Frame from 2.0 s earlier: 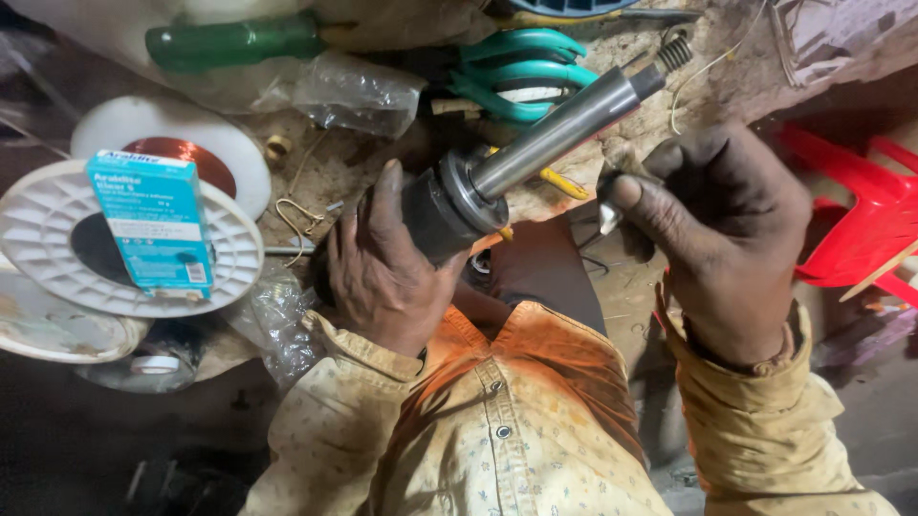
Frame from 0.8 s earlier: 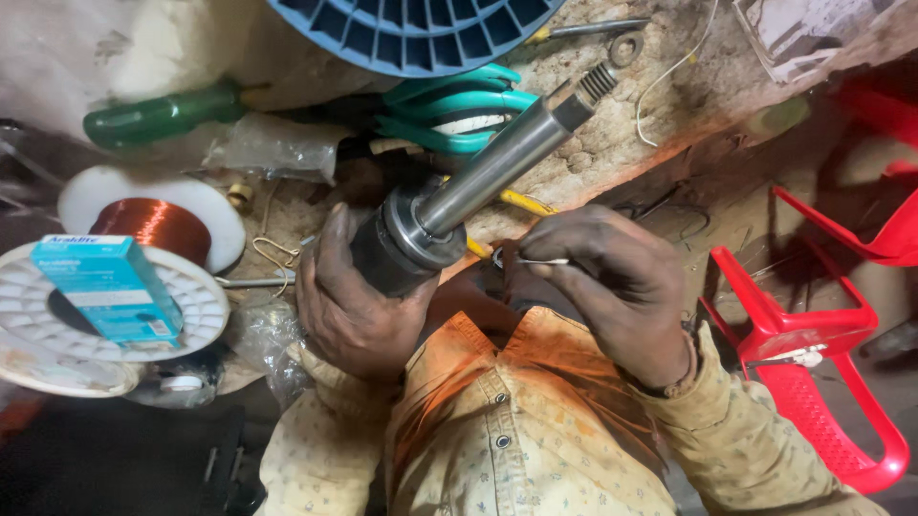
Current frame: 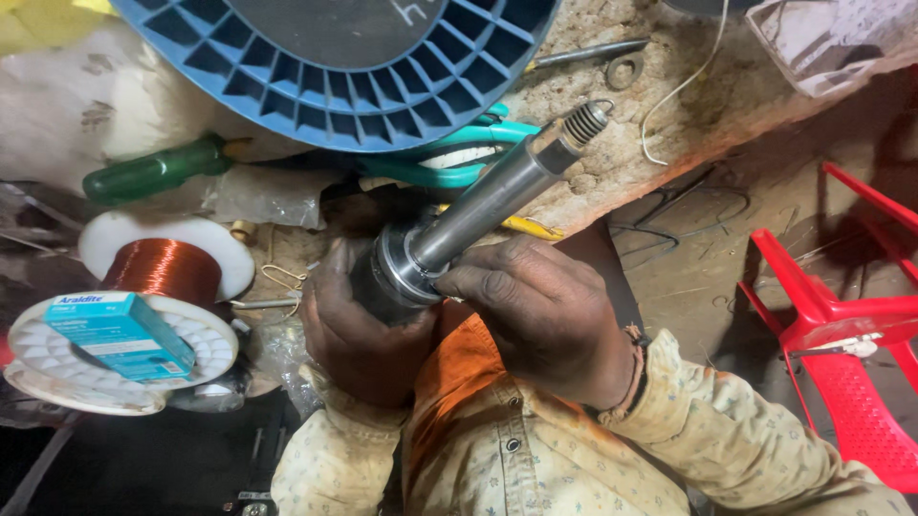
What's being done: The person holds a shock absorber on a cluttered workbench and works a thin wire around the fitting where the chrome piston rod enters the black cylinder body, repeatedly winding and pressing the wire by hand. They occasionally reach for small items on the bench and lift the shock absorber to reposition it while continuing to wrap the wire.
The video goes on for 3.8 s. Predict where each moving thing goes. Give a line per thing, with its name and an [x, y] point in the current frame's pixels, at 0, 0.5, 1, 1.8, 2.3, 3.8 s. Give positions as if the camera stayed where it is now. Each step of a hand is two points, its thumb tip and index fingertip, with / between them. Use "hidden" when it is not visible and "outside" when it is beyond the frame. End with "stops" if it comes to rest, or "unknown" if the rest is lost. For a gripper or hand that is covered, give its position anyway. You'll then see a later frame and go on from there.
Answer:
small folded grey-white scrap: [438, 284] [423, 297] [505, 296] [496, 291] [540, 300] hidden
left hand: [437, 279]/[339, 247] [425, 269]/[328, 246] [438, 262]/[321, 248] [463, 266]/[345, 243] [458, 261]/[340, 250] [418, 256]/[324, 244]
right hand: [474, 293]/[442, 273] [433, 311]/[421, 278] [513, 299]/[504, 276] [511, 285]/[494, 274] [548, 295]/[536, 284] [429, 308]/[422, 273]

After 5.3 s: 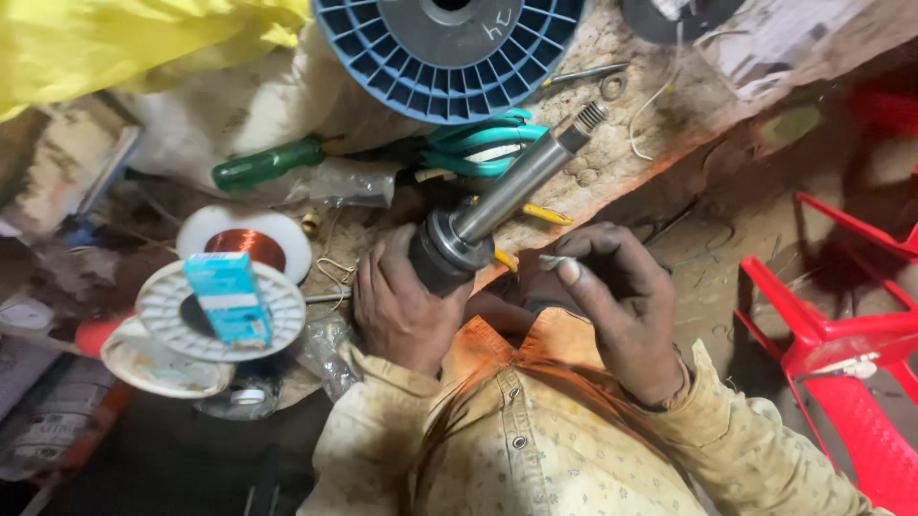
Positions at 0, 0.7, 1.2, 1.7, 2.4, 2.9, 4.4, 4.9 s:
black cylinder with chrome rod (shock absorber): [458, 239] [346, 484] [341, 454] [291, 514] outside outside outside outside
small folded grey-white scrap: [552, 262] [571, 464] [525, 500] outside outside hidden hidden hidden
left hand: [472, 260]/[409, 224] [417, 481]/[318, 462] [402, 452]/[323, 427] outside/[266, 475] outside outside unknown
right hand: [567, 268]/[569, 255] [599, 478]/[594, 463] [545, 514]/[542, 501] outside outside outside outside outside

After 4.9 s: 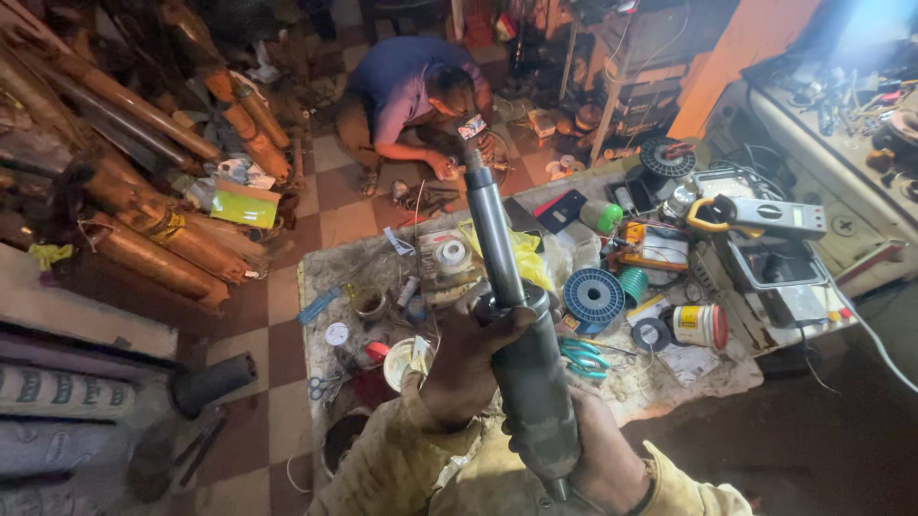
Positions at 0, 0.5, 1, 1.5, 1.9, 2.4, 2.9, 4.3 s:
black cylinder with chrome rod (shock absorber): [524, 344] [551, 368] [545, 392] [532, 425] [529, 433] [526, 433] [518, 424] [547, 425]
left hand: [525, 315]/[534, 296] [528, 318]/[556, 317] [515, 393]/[543, 338] [492, 468]/[519, 374] [493, 490]/[516, 383] [494, 492]/[517, 379] [484, 433]/[515, 368] [575, 486]/[551, 398]
right hand: [550, 381]/[525, 376] [570, 409]/[533, 419] [549, 415]/[518, 431] [538, 414]/[506, 444] [536, 413]/[499, 441] [538, 412]/[492, 436] [541, 449]/[489, 463] [557, 434]/[530, 439]

